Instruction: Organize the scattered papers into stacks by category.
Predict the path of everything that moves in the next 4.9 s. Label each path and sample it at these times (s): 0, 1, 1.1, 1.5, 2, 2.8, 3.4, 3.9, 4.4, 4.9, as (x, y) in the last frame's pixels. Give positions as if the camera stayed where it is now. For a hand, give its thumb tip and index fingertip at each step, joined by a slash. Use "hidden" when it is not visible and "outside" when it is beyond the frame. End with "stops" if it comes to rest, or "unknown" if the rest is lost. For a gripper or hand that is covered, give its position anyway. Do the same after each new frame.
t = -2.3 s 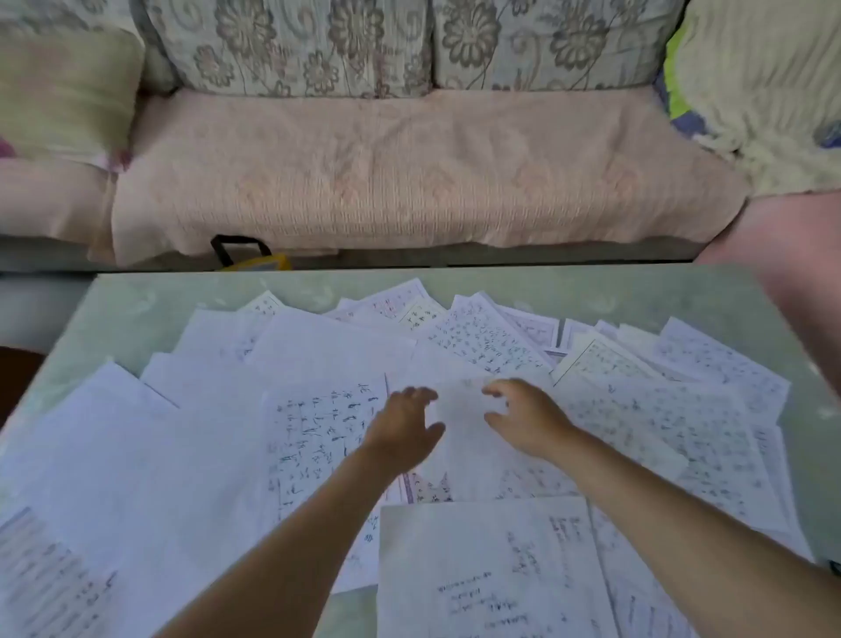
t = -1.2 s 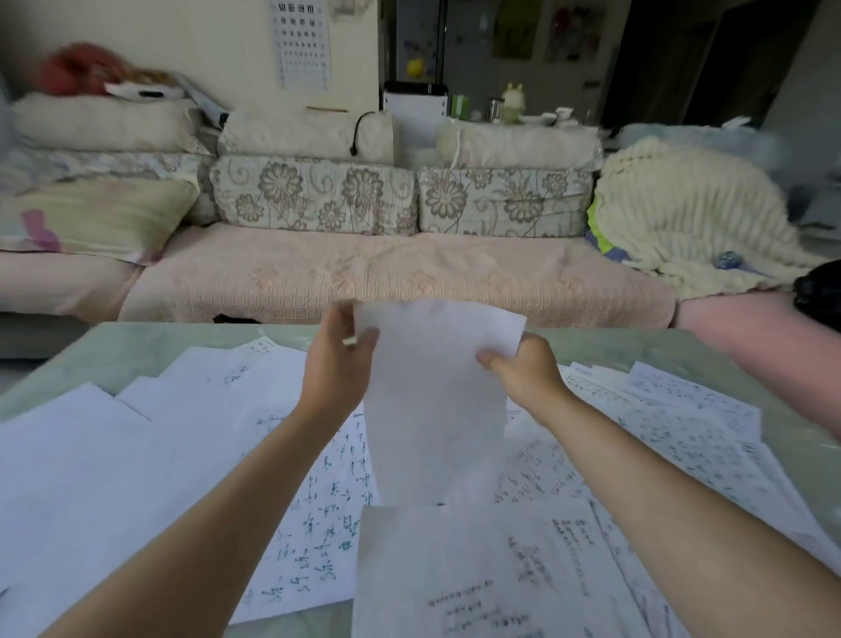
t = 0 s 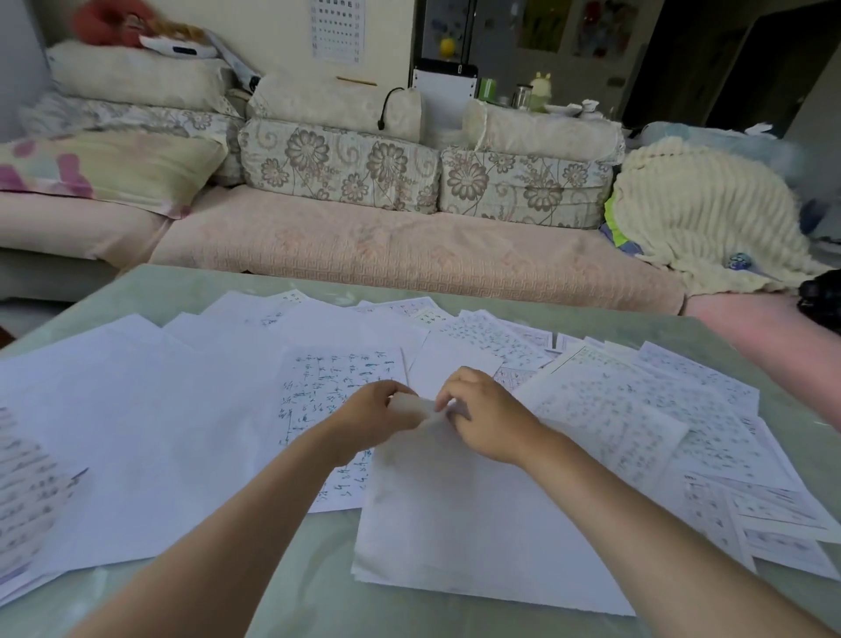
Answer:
blank white paper stack: (480, 513) (608, 474) (618, 466) (594, 453) (574, 439) (523, 386) (493, 524) (452, 482) stops
sheet with green handwriting: (335, 414) (335, 414) (335, 414) (335, 414) (335, 414) (335, 414) (335, 414) (335, 414) (317, 410) (303, 382)
left hand: (422, 407)/(420, 407) (532, 397)/(525, 361) (542, 409)/(526, 376) (541, 413)/(511, 391) (515, 403)/(500, 401) (442, 378)/(444, 370) (413, 468)/(383, 473) (276, 427)/(241, 415) (239, 419)/(250, 416) (156, 420)/(152, 407)
right hand: (456, 411)/(443, 414) (683, 458)/(673, 447) (688, 462)/(690, 453) (645, 442)/(647, 439) (609, 424)/(610, 399) (578, 403)/(577, 376) (517, 474)/(531, 427) (319, 499)/(327, 420) (328, 449)/(337, 406) (326, 402)/(343, 391)

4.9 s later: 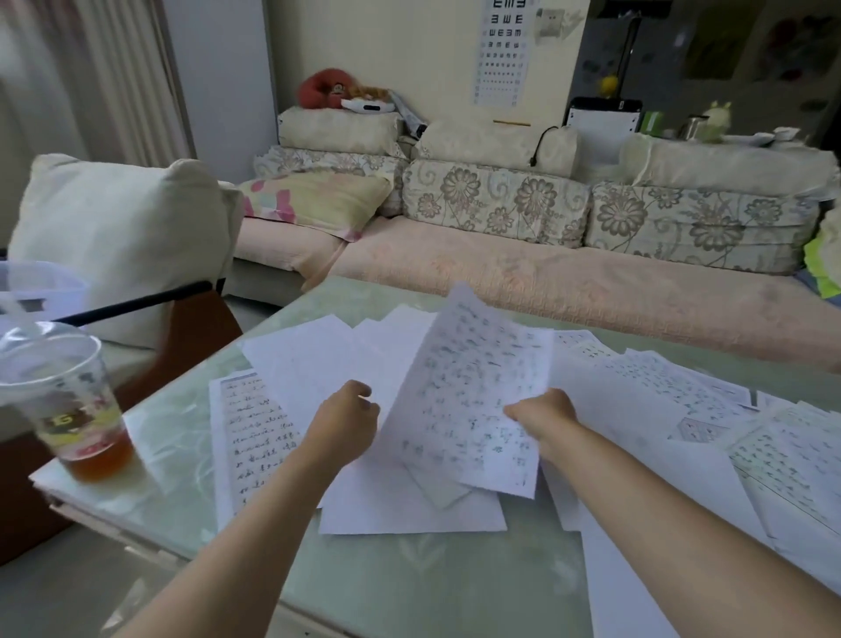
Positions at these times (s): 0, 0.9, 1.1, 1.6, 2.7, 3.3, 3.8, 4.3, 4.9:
sheet with green handwriting: (467, 395) (461, 418) (431, 412) (384, 427) (470, 343) (679, 512) (734, 576) (818, 557) (818, 557)
blank white sheets: (394, 480) (370, 462) (340, 464) (299, 518) hidden hidden hidden hidden hidden
sheet with green handwriting: (815, 460) (815, 460) (815, 460) (815, 460) (815, 460) (815, 460) (815, 460) (815, 460) outside
left hand: (370, 403)/(363, 392) (349, 401)/(361, 392) (319, 402)/(338, 377) (325, 396)/(315, 376) (406, 342)/(390, 321) (576, 450)/(590, 454) (616, 496)/(569, 445) outside outside
right hand: (504, 417)/(517, 410) (495, 418)/(493, 405) (470, 398)/(489, 399) (430, 422)/(439, 410) (508, 384)/(511, 352) (729, 500)/(717, 467) (797, 572)/(824, 570) outside outside

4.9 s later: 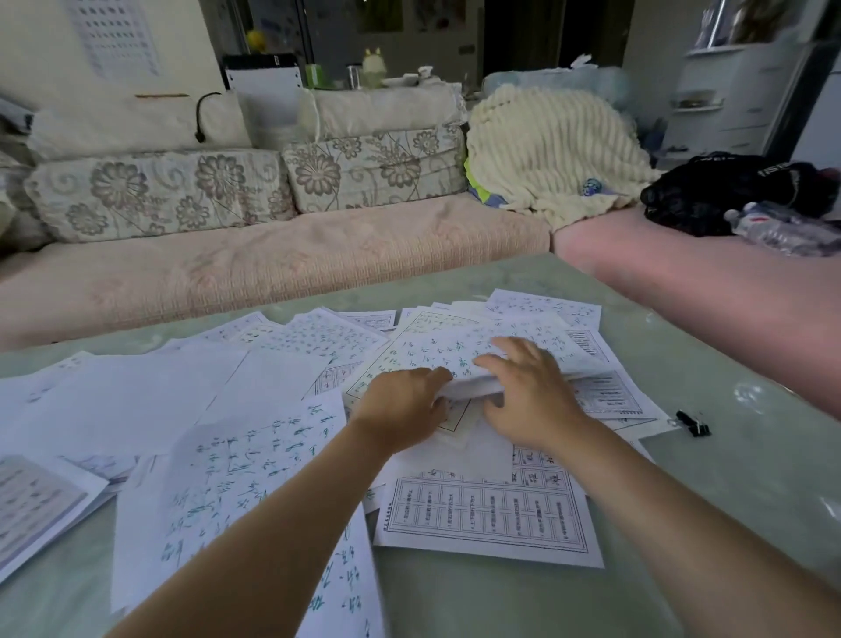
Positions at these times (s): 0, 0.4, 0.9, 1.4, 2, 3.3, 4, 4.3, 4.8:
sheet with green handwriting: (486, 353) (481, 353) (445, 374) (448, 369) (396, 354) (213, 557) stops
thin blank white sheet: hidden hidden hidden hidden hidden (416, 401) (459, 388) (490, 386) (393, 413)
left hand: (442, 394)/(446, 378) (449, 395)/(453, 393) (377, 367)/(352, 359) (404, 354)/(395, 355) (334, 394)/(326, 366) (276, 460)/(275, 419) (431, 418)/(414, 385) (419, 380)/(394, 380) (329, 404)/(336, 396)
right hand: (488, 398)/(481, 368) (495, 357)/(498, 373) (496, 379)/(494, 365) (502, 380)/(498, 381) (445, 385)/(470, 352) (411, 428)/(417, 400) (497, 412)/(499, 401) (544, 405)/(536, 393) (492, 402)/(497, 389)

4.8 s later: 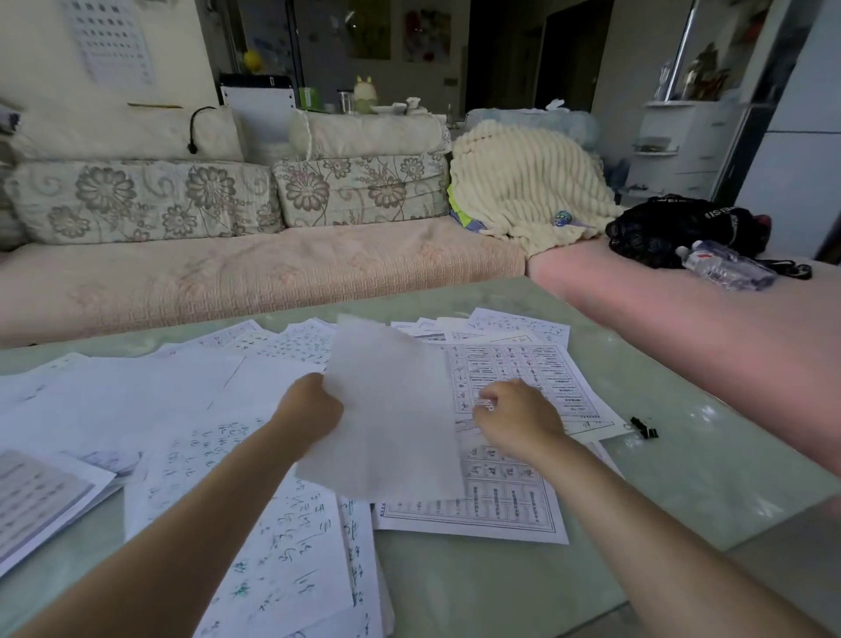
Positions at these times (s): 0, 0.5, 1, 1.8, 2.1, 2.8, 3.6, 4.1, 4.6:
thin blank white sheet: (388, 414) (328, 424) (294, 505) (197, 387) (134, 604) hidden hidden hidden hidden
printed character practice sheet: (513, 379) (433, 373) (299, 431) (262, 472) (243, 525) (242, 576) (176, 426) (164, 609) outside
left hand: (330, 405)/(336, 397) (267, 428)/(274, 418) (196, 421)/(238, 457) (184, 445)/(196, 435) (141, 499)/(151, 506) (169, 552)/(147, 556) (132, 408)/(122, 406) outside/(10, 298) (121, 386)/(116, 373)
right hand: (477, 405)/(480, 395) (457, 398)/(458, 364) (384, 433)/(358, 435) (341, 423)/(348, 406) (311, 441)/(339, 446) (314, 497)/(350, 464) (290, 377)/(284, 355) (261, 367)/(268, 342) (263, 377)/(280, 353)

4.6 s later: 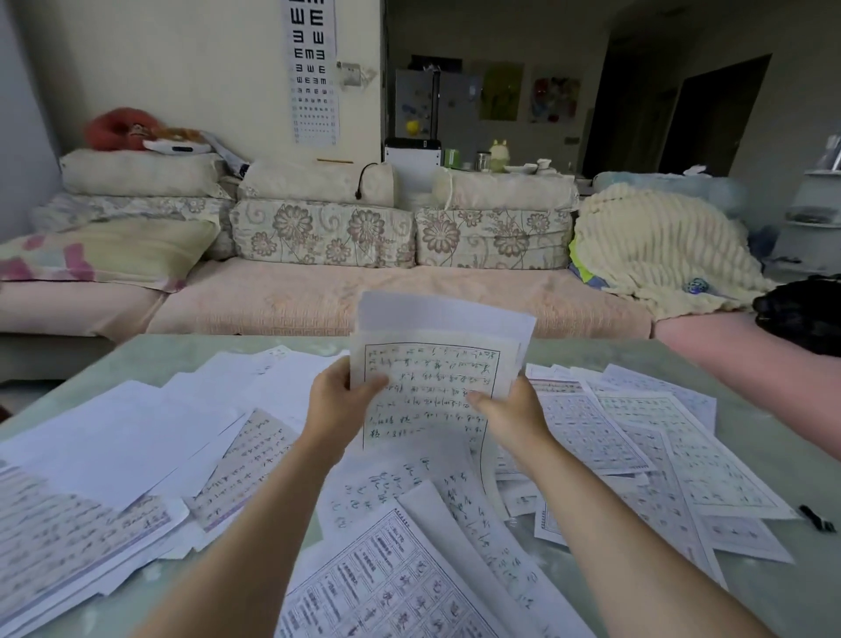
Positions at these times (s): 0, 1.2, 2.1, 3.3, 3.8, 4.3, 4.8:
printed character practice sheet: (388, 592) (396, 613) (434, 375) (410, 394) (388, 509) (392, 490) (392, 490)
left hand: (385, 377)/(382, 367) (392, 519)/(390, 501) (371, 358)/(356, 348) (354, 391)/(353, 384) (327, 482)/(330, 487) (394, 471)/(390, 447) (536, 488)/(517, 441)
right hand: (467, 390)/(477, 373) (455, 493)/(442, 473) (482, 354)/(502, 350) (463, 402)/(466, 377) (455, 490)/(443, 490) (455, 478)/(453, 454) (552, 490)/(559, 436)

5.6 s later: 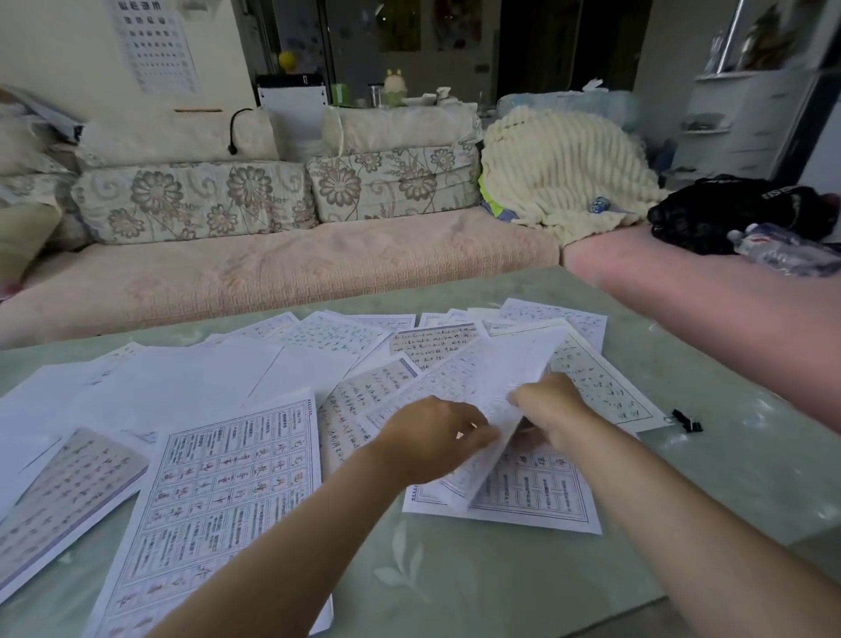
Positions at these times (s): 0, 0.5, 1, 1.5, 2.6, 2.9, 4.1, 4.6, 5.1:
character grid worksheet: (473, 395) (477, 369) (467, 314) (497, 344) (457, 348) (449, 365) (501, 431) (535, 386) (586, 363)
purple-bordered calligraphy sheet: (357, 408) (357, 408) (375, 398) (417, 380) (468, 445) (462, 472) (469, 567) (515, 531) (580, 464)
left hand: (491, 422)/(480, 429) (398, 390)/(377, 360) (397, 372)/(385, 369) (406, 338)/(405, 345) (398, 364)/(394, 365) (410, 370)/(396, 369) (423, 402)/(404, 391) (425, 378)/(416, 369) (472, 366)/(464, 356)
right hand: (506, 395)/(507, 396) (528, 394)/(513, 384) (538, 374)/(521, 365) (534, 373)/(524, 365) (506, 381)/(499, 367) (482, 389)/(492, 389) (519, 411)/(529, 402) (523, 382)/(521, 381) (583, 394)/(623, 366)

